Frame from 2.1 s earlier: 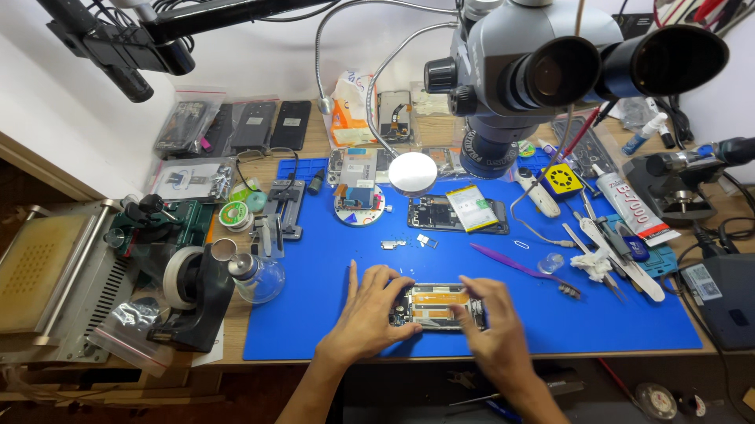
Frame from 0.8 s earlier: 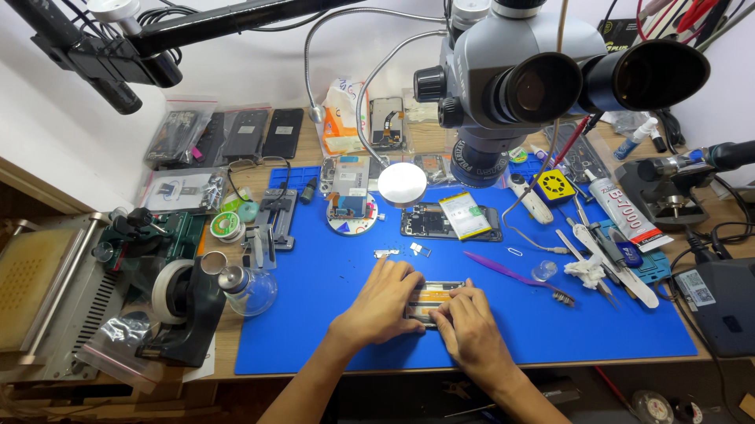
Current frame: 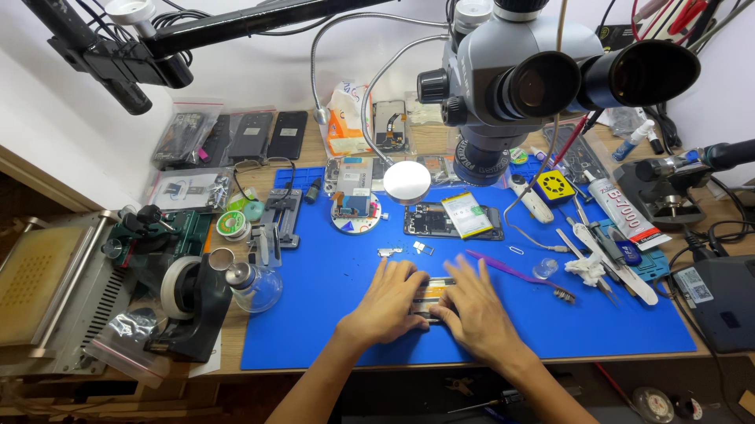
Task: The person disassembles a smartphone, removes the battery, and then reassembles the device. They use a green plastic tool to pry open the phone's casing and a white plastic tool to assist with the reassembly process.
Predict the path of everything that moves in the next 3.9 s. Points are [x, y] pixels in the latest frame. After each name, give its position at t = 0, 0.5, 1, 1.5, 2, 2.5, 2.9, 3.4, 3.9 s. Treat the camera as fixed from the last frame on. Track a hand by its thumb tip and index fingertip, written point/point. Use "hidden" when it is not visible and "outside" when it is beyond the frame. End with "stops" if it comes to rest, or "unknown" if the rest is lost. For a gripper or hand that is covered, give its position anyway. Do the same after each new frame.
smartphone frame with black screen: [434, 299] [434, 300] [438, 300] [449, 293] [444, 295] [446, 302] stops
left hand: [430, 335]/[426, 292] [430, 335]/[431, 262] [430, 336]/[427, 290] [448, 328]/[437, 288] [446, 329]/[440, 288] [446, 331]/[437, 288] [440, 318]/[433, 286] [424, 298]/[422, 294] [426, 305]/[428, 266]
right hand: [434, 316]/[450, 317] [438, 304]/[442, 289] [449, 297]/[441, 295] [453, 321]/[461, 314] [455, 319]/[461, 314] [451, 288]/[458, 289] [453, 295]/[462, 290] [452, 297]/[463, 294] [452, 303]/[455, 267]

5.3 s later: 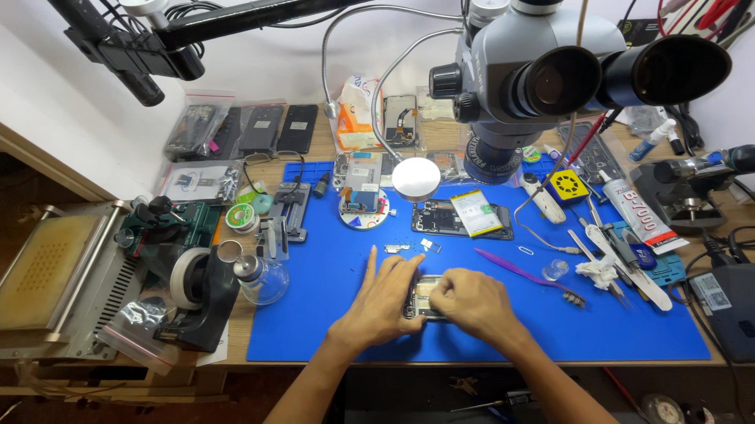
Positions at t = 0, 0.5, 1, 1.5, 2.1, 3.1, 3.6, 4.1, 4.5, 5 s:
smartphone frame with black screen: [432, 297] [447, 298] [434, 299] [440, 288] [426, 277] [417, 280] [421, 287] stops
blue-handled metal pry blade: [641, 254] [641, 254] [641, 254] [641, 254] [641, 254] [641, 254] [641, 254] [641, 250] [636, 234] [595, 241]
crumpled white tissue: [597, 272] [597, 272] [597, 272] [597, 272] [597, 272] [597, 272] [600, 270] [527, 243] stops
flat white plastic strip: [648, 287] [648, 287] [648, 287] [648, 287] [648, 287] [648, 287] [648, 287] [648, 287] [648, 287] [628, 271]
left hand: [425, 330]/[425, 263] [425, 329]/[425, 263] [429, 336]/[427, 269] [395, 284]/[404, 260] [406, 298]/[395, 272] [378, 253]/[396, 237] [382, 246]/[418, 240] stops
right hand: [443, 297]/[447, 309] [499, 296]/[505, 315] [435, 338]/[425, 279] [460, 291]/[438, 288] [422, 323]/[454, 257] [409, 327]/[432, 268] [594, 282]/[607, 274] [628, 256]/[637, 243] [648, 257]/[646, 256] [630, 268]/[638, 262]

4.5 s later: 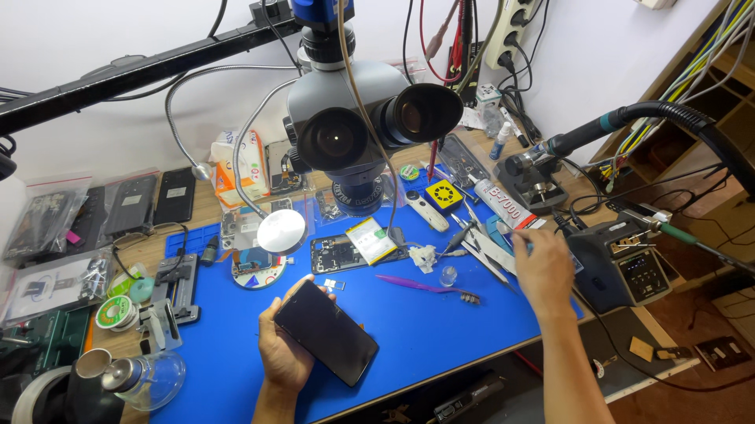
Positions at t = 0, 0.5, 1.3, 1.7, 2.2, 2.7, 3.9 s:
blue-handled metal pry blade: [503, 227] [472, 243] [472, 243] [472, 243] [483, 239] [490, 247] [340, 271]
flat white plastic strip: [495, 252] [496, 265] [483, 280] stops
right hand: [517, 244]/[517, 243] [506, 258]/[513, 249] [515, 259]/[524, 248] [480, 259]/[491, 256] [475, 245]/[487, 241] [480, 254]/[485, 250] [325, 283]/[326, 278]

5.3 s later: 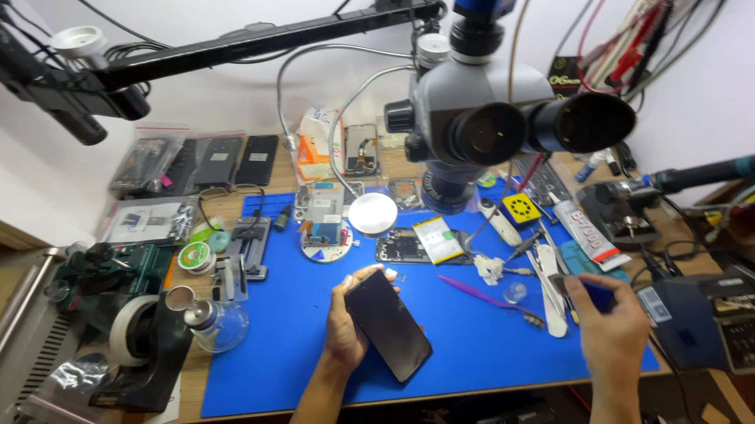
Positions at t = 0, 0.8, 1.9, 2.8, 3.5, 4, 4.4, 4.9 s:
smartphone frame with black screen: [388, 325] [391, 325] [428, 305] [388, 323] [393, 335] stops
blue-handled metal pry blade: [593, 294] [549, 289] [549, 289] hidden hidden hidden hidden hidden
white tool drawer: hidden hidden hidden hidden hidden [219, 423] outside outside
left hand: [348, 282]/[383, 274] [354, 291]/[367, 284] [356, 299]/[353, 287] [195, 411]/outside [226, 413]/[223, 405] outside outside outside
right hand: [571, 287]/[583, 286] [389, 368]/[391, 300] [444, 292]/[415, 302] [347, 335]/[343, 329] [246, 414]/[245, 411] outside outside outside

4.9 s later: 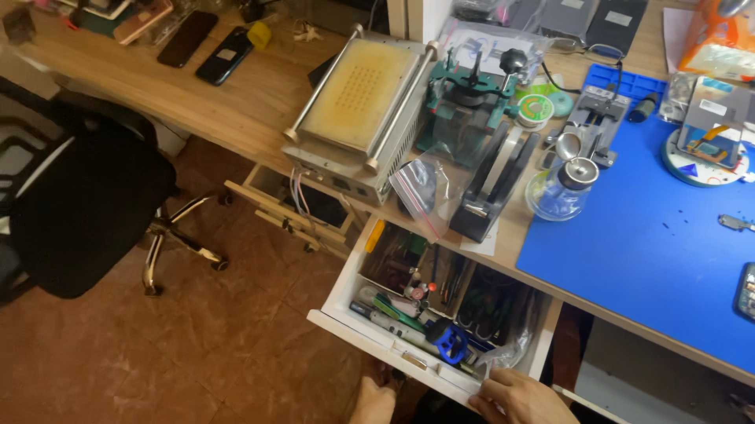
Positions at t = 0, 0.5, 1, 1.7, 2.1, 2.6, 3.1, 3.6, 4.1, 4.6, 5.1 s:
green plastic pry card: hidden hidden hidden hidden hidden hidden hidden [468, 318] [471, 302] [480, 306] [503, 316]
green plastic pry card: hidden hidden hidden hidden hidden hidden hidden [403, 252] [407, 273] [429, 293] [475, 308]
left hand: [401, 380]/[395, 366] outside [402, 262]/[410, 262] [399, 261]/[417, 252] [396, 266]/[417, 248] [408, 258]/[413, 256] [414, 255]/[417, 256] [399, 266]/[401, 257] [397, 284]/[401, 270] [424, 307]/[426, 288] [454, 315]/[452, 300]
right hand: [471, 405]/[493, 414] outside [506, 350]/[497, 327] [474, 320]/[475, 321] [476, 324]/[477, 327] [474, 319]/[472, 316] [473, 320]/[474, 316] [472, 334]/[473, 320] [483, 328]/[490, 319] [484, 328]/[486, 296] [501, 332]/[516, 315]

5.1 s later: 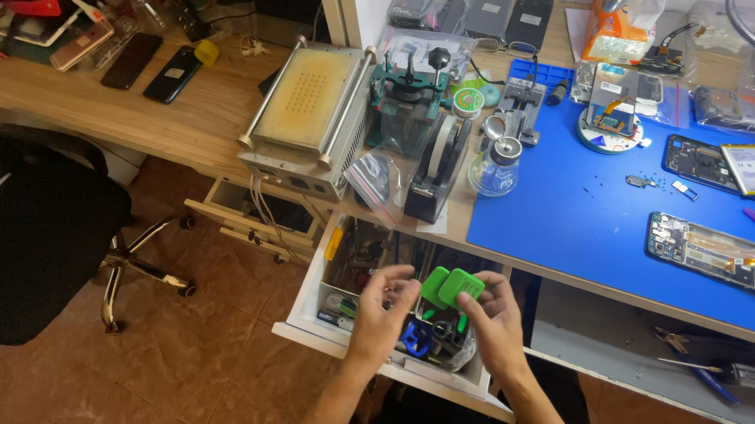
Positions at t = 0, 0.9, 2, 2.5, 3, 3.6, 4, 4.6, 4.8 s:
smartphone frame with black screen: [704, 249] [704, 249] [690, 253] [651, 228] [641, 223] [636, 225] [627, 226] stops
white tool drawer: [393, 325] [393, 271] hidden hidden hidden hidden hidden hidden hidden
green plastic pry card: [461, 290] [515, 258] outside [748, 219] [733, 215] [718, 205] [717, 208] [724, 177] [723, 174]
left hand: [416, 291]/[414, 279] [473, 313]/[481, 287] [675, 264]/[705, 190] [685, 188]/[633, 160] [692, 174]/[640, 183] [671, 145]/[698, 162] [657, 136]/[691, 168] [646, 135]/[692, 170] [648, 134]/[691, 171]
right hand: [461, 304]/[473, 287] [517, 274]/[530, 250] [724, 274]/outside [683, 250]/[731, 215] [668, 242]/[732, 207] [644, 257]/[709, 206] [658, 251]/[706, 207] [728, 187]/[725, 159] [722, 185]/[723, 152]

